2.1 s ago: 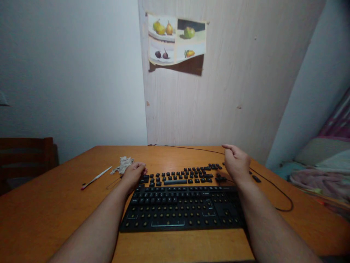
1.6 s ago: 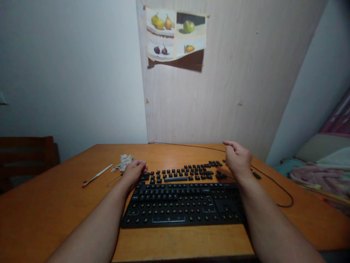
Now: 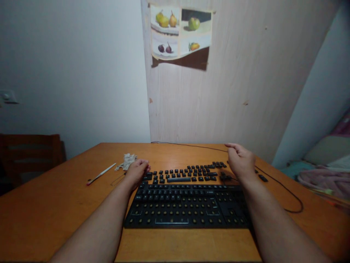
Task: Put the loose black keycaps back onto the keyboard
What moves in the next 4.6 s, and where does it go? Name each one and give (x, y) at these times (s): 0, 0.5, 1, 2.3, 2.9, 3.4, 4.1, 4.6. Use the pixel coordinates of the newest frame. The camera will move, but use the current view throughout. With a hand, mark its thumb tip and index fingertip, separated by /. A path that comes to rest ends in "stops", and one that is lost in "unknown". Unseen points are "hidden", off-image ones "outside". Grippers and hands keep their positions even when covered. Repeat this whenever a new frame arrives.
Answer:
right hand: (231, 149)/(226, 145) (231, 150)/(226, 145) (229, 151)/(224, 147) (204, 161)/(203, 162) (194, 164)/(196, 163) (190, 167)/(191, 165) stops

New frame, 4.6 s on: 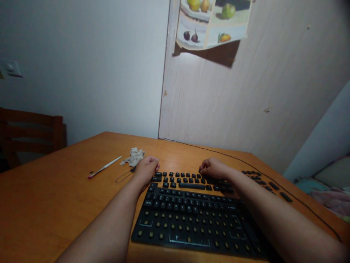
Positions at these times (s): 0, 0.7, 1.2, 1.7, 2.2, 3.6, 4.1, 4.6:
small black keycap: (201, 171) (204, 175) (206, 204) (204, 209) stops
right hand: (200, 171)/(201, 171) (207, 178)/(206, 177) (213, 211)/(208, 210) (211, 213)/(211, 217) (210, 213)/(212, 220) (210, 213)/(215, 224) (214, 216)/(212, 224) (215, 217)/(216, 228)

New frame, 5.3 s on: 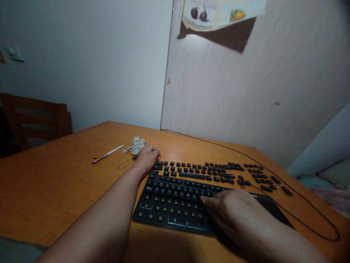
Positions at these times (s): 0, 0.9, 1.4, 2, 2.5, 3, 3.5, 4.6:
small black keycap: (207, 164) (207, 164) (207, 164) (207, 164) (205, 162) (206, 162) (206, 162) (208, 199)
right hand: (210, 206)/(211, 218) (217, 199)/(212, 206) (226, 171)/(221, 169) (209, 163)/(211, 161) (207, 163)/(207, 160) (206, 164)/(207, 162) (206, 162)/(208, 161) (215, 203)/(215, 207)

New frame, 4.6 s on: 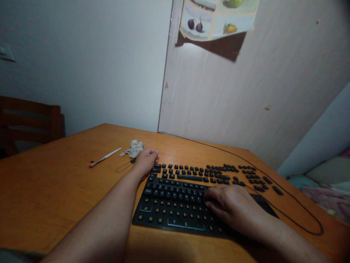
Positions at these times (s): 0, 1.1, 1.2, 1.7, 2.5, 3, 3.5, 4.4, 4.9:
right hand: (212, 203)/(212, 207) (211, 203)/(212, 210) (212, 203)/(214, 212) (211, 204)/(212, 211) (212, 203)/(206, 202) (212, 205)/(212, 213) (219, 219)/(204, 201) (219, 215)/(206, 209) (220, 214)/(205, 206)

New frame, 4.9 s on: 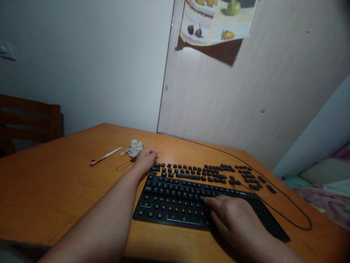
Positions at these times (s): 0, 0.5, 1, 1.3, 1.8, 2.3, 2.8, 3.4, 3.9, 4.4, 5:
small black keycap: (206, 166) (206, 166) (206, 166) (206, 166) (206, 164) (206, 163) (205, 164) (205, 164) (205, 164) (205, 163) (211, 195)
right hand: (216, 210)/(203, 203) (220, 180)/(214, 179) (208, 164)/(209, 163) (207, 166)/(207, 163) (206, 166)/(206, 164) (206, 165)/(207, 163) (204, 165)/(205, 165) (204, 166)/(206, 167) (204, 166)/(206, 166) (206, 165)/(207, 165) (215, 202)/(212, 202)

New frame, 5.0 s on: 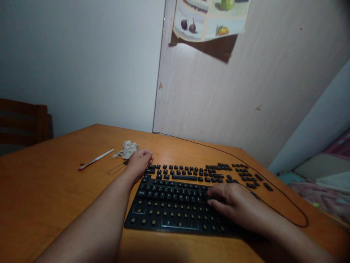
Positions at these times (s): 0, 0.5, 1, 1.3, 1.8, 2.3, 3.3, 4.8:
right hand: (213, 204)/(210, 204) (211, 205)/(208, 206) (212, 205)/(213, 212) (210, 204)/(213, 214) (212, 205)/(211, 214) (219, 214)/(208, 205) (234, 172)/(226, 170) (258, 153)/(259, 167)

